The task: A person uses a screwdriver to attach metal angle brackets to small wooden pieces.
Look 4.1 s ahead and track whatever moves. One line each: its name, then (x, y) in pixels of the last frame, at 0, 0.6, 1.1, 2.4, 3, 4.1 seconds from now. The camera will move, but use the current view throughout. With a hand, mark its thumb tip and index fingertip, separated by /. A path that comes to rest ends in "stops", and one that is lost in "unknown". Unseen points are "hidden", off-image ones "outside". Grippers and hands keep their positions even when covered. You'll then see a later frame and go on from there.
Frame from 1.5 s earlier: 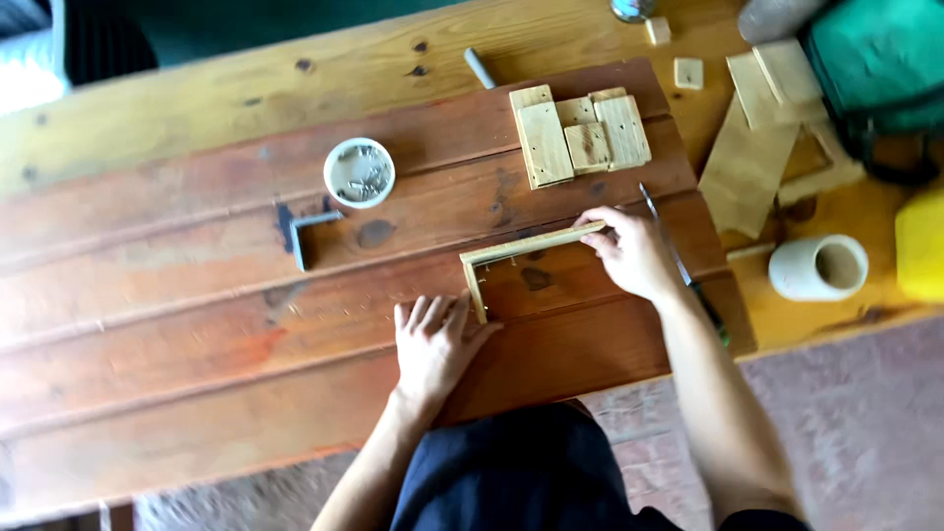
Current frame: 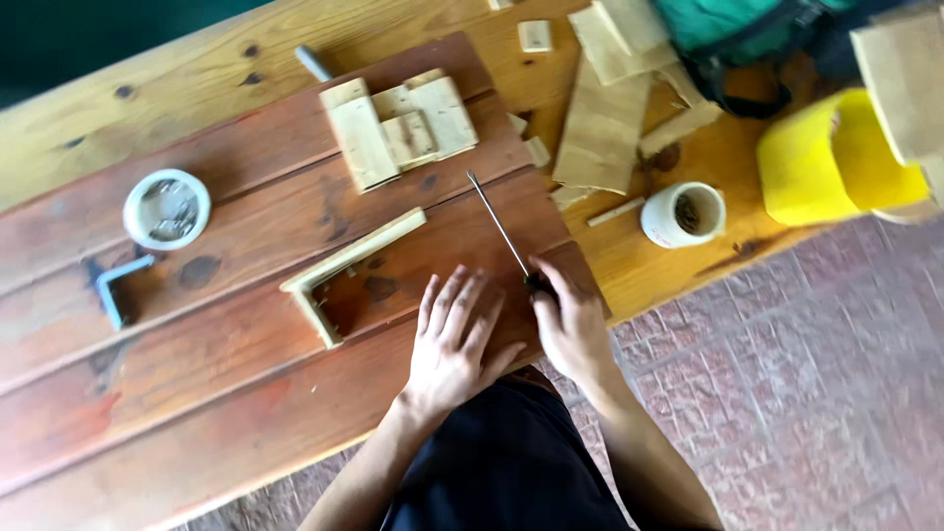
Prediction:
screwdriver with black and green handle: (524, 268) (418, 373) (400, 373) (402, 353) (389, 363) (402, 353)
left hand: (522, 338)/(500, 286) (318, 294)/(313, 258) (323, 285)/(316, 281) (318, 275)/(297, 288) stops
right hand: (541, 294)/(533, 258) (430, 392)/(414, 381) (418, 392)/(401, 382) (412, 382)/(409, 361) (403, 387)/(397, 369) (424, 376)/(430, 390)

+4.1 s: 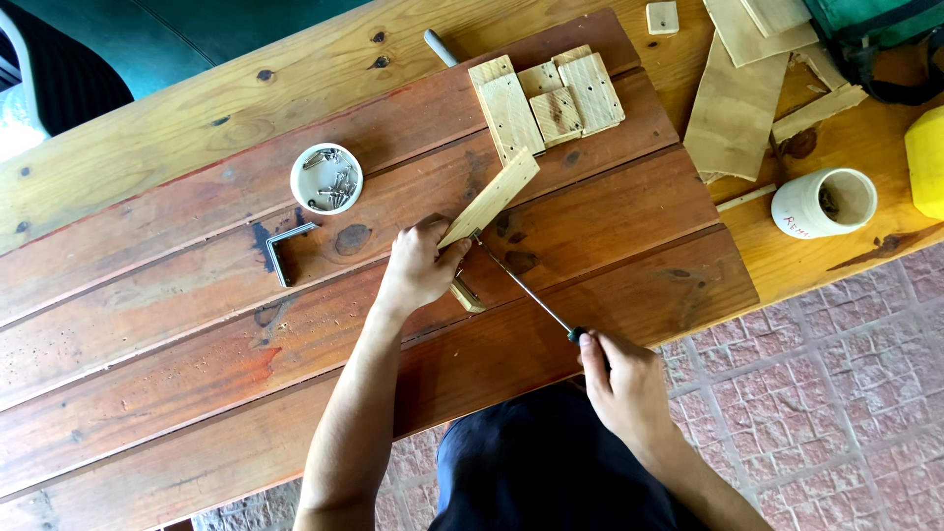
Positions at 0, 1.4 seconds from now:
right hand: (584, 340)/(583, 356) (572, 342)/(575, 324)

